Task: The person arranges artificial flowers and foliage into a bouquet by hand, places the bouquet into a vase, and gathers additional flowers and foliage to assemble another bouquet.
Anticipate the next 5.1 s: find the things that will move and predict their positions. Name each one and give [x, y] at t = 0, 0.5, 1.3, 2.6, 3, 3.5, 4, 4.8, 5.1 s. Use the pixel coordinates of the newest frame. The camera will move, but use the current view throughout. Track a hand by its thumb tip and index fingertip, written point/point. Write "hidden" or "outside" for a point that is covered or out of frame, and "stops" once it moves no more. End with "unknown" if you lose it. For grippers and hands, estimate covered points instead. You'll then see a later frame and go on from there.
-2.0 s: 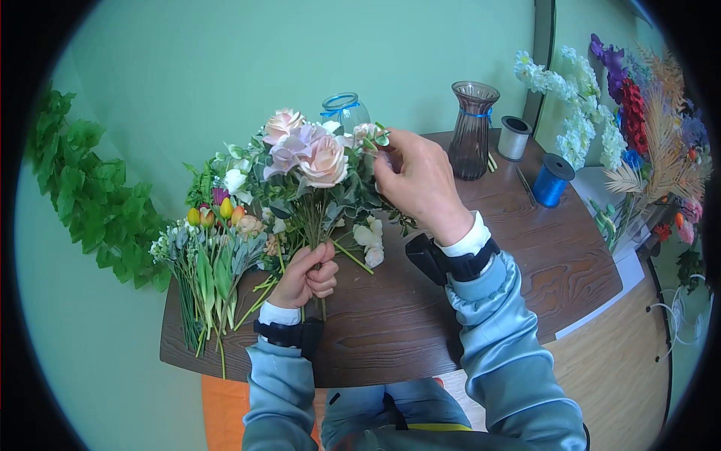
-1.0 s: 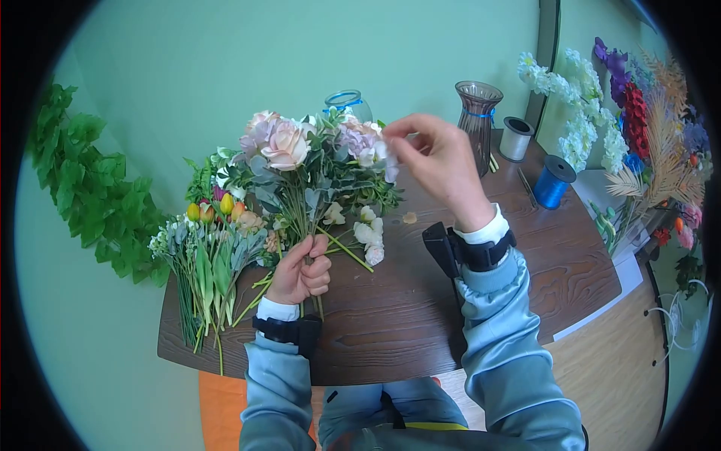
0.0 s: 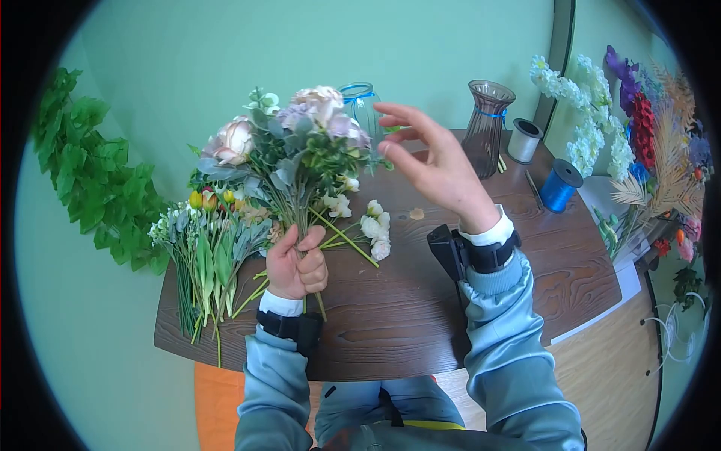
pink rose and greenery bouquet: [291, 158] [298, 160] hidden [318, 165] [314, 162] [320, 163] [344, 185] [335, 162] [325, 162]
left hand: [293, 223]/[301, 248] [310, 218]/[315, 240] unknown
right hand: [387, 151]/[383, 108] [399, 130]/[394, 117] [375, 182]/[374, 177] [321, 224]/[326, 229] [312, 219]/[307, 224] [319, 232]/[317, 223] [348, 242]/[344, 218] [319, 228]/[310, 227] [321, 223]/[310, 233]

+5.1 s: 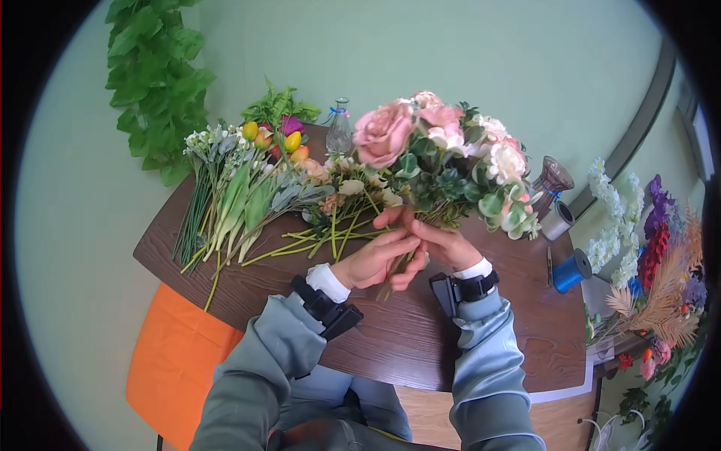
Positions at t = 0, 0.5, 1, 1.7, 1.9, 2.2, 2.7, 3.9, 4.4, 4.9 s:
pink rose and greenery bouquet: [437, 167] [443, 163] [433, 159] [432, 161] [418, 154] [369, 133] [338, 126] [351, 127] [366, 133] [383, 137]
white ranunculus stem: [396, 230] [396, 230] [396, 230] [396, 230] [396, 230] [396, 230] [389, 223] [392, 152] stops
left hand: [415, 237]/[423, 250] [412, 229]/[412, 248] [405, 222]/[410, 239] [404, 222]/[410, 240] [397, 215]/[402, 233] [367, 194]/[378, 205] [341, 181]/[353, 189] [355, 190]/[368, 199] [362, 199]/[377, 205] [372, 206]/[388, 212]
right hand: [416, 219]/[389, 222] [417, 212]/[387, 220] [410, 212]/[388, 223] [412, 212]/[388, 226] [405, 217]/[388, 211] [423, 215]/[418, 206] [395, 238]/[401, 237] [382, 220]/[387, 223] stops

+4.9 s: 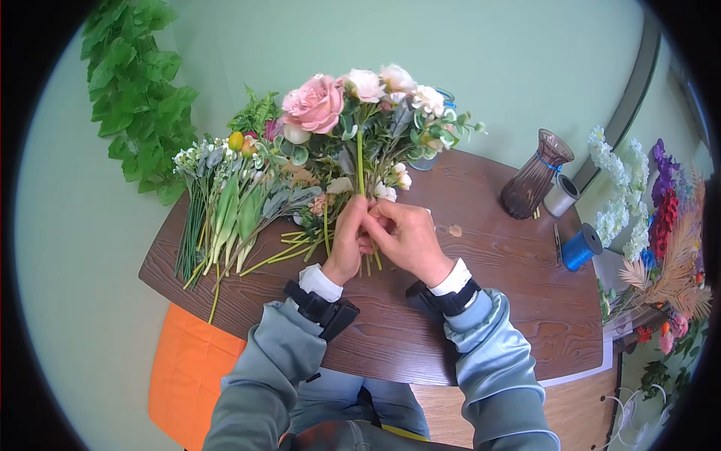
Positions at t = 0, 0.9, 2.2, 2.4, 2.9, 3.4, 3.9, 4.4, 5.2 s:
pink rose and greenery bouquet: [360, 130] [369, 134] [325, 116] [323, 117] [333, 123] [343, 129] [383, 145] [403, 154] [363, 137]
white ranunculus stem: [360, 150] [376, 154] [320, 141] [319, 140] [331, 143] [343, 146] [387, 159] [410, 171] [368, 150]
white ranunculus stem: [378, 230] [378, 230] [378, 230] [384, 228] [402, 203] [427, 193] [420, 190] [426, 190] [390, 166]
left hand: [358, 202]/[377, 206] [363, 198]/[378, 214] [332, 182]/[347, 195] [327, 181]/[341, 192] unknown
right hand: [367, 219]/[373, 220] [372, 219]/[375, 219] [402, 199]/[400, 194] [397, 221]/[392, 215] [427, 201]/[423, 200] [445, 169]/[445, 159] [428, 173]/[429, 161] [431, 171]/[433, 164] [397, 189]/[407, 200]

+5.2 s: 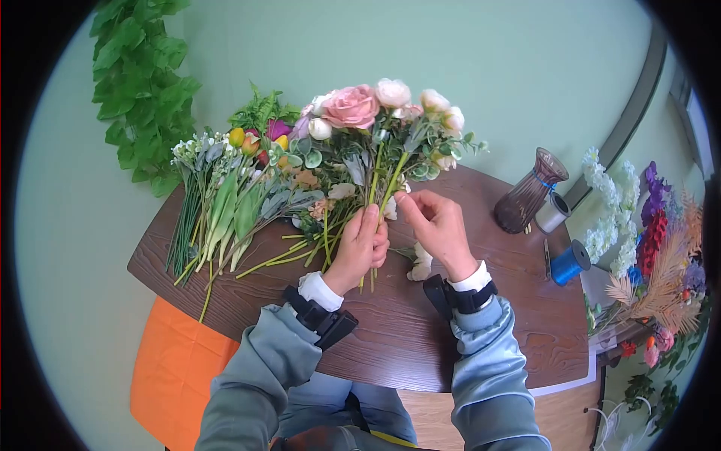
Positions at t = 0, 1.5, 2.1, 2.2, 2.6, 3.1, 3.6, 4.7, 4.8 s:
pink rose and greenery bouquet: [372, 144] [376, 147] [392, 145] [387, 145] [356, 147] [289, 121] [261, 119] [254, 118] [255, 118]
white ranunculus stem: [379, 158] [383, 174] [409, 177] [410, 175] [410, 177] [418, 198] [394, 266] stops
white ranunculus stem: [397, 175] [405, 184] [423, 196] [417, 195] [407, 186] [424, 198] [387, 236] stops
peach flower bunch with gray leaves: [290, 197] [290, 197] [290, 197] [290, 197] [290, 197] [290, 197] [290, 197] [313, 192] [310, 190]
left hand: [373, 206]/[382, 224] [377, 212]/[382, 222] [384, 218]/[383, 232] [381, 215]/[383, 230] [360, 201]/[373, 224] [294, 174]/[305, 192] [267, 167]/[281, 181] [255, 167]/[271, 180] [261, 167]/[277, 180]
right hand: [402, 198]/[410, 210] [387, 205]/[393, 214] [394, 203]/[396, 205] [394, 202]/[395, 205] [399, 196]/[396, 198] [420, 209]/[421, 220] [371, 208]/[376, 197] [343, 210]/[336, 183] [334, 213]/[322, 181]

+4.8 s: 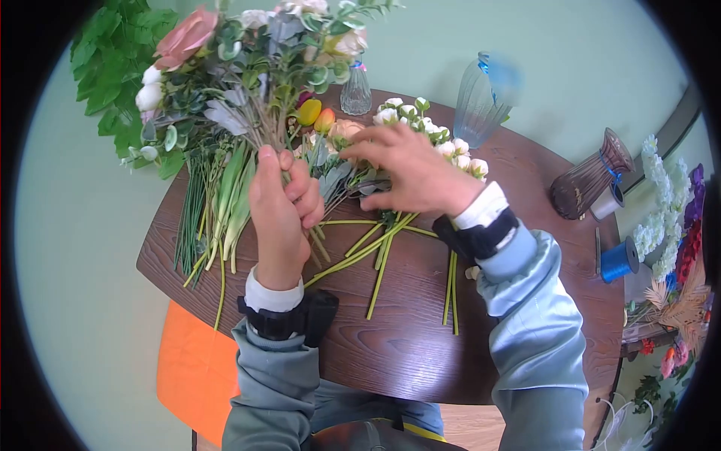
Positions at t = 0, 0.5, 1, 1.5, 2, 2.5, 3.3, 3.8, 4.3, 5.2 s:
pink rose and greenery bouquet: [248, 79] [346, 75] [345, 72] [270, 52] [212, 79] [203, 77] [187, 94] [178, 103] [184, 98] [195, 90]
white berry branch with leaves: hidden hidden hidden hidden [301, 121] [301, 121] [301, 121] [301, 121] [301, 121] [314, 104]
green fern sprig: [271, 68] [271, 68] [271, 68] hidden hidden hidden [318, 3] [405, 98] stops
peach flower bunch with gray leaves: [338, 167] [321, 160] [307, 155] [298, 160] [326, 163] stops
orange tulip bunch: hidden [279, 197] [295, 218] stops
left hand: [263, 147]/[289, 164] [356, 168]/[367, 208] [357, 170]/[374, 215] [284, 150]/[310, 195] [229, 148]/[252, 163] [220, 145]/[243, 158] unknown
right hand: [370, 198]/[353, 156] [357, 143]/[352, 118] [332, 186]/[333, 154] [313, 148]/[317, 133] [395, 136]/[396, 119] [337, 123]/[334, 112] [308, 90]/[305, 80] [381, 161]/[379, 153] [298, 126]/[305, 120] [302, 113]/[323, 96]

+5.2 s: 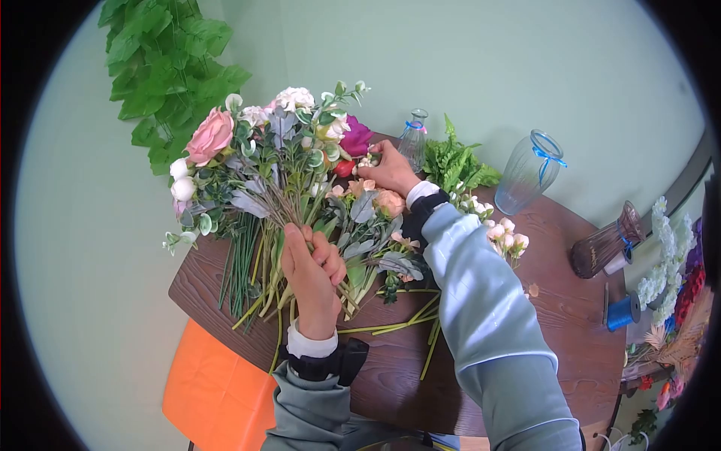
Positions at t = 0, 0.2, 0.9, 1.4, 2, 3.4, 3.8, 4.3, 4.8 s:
pink rose and greenery bouquet: [265, 158] [266, 162] [265, 171] [290, 170] [391, 171] [432, 199] [442, 201] [445, 216] [468, 213]
white berry branch with leaves: [367, 163] [375, 151] [470, 148] [549, 233] [540, 251] [546, 230] [577, 251] [529, 210] [528, 216]
red tulip: [344, 168] [349, 163] [395, 173] [401, 189] hidden hidden hidden hidden hidden
left hand: [289, 225]/[312, 237] [288, 223]/[312, 234] [293, 225]/[315, 239] [308, 230]/[328, 244] [385, 243]/[402, 263] [432, 266]/[443, 284] [440, 269]/[447, 289] [458, 279]/[464, 297] [462, 283]/[471, 301]
right hand: [357, 173]/[376, 154] [366, 162]/[385, 146] [478, 176]/[495, 158] [556, 257]/[566, 243] [520, 252]/[519, 239] [482, 307]/[480, 303] [494, 304]/[495, 298] [491, 289]/[488, 279] [487, 284]/[482, 274]

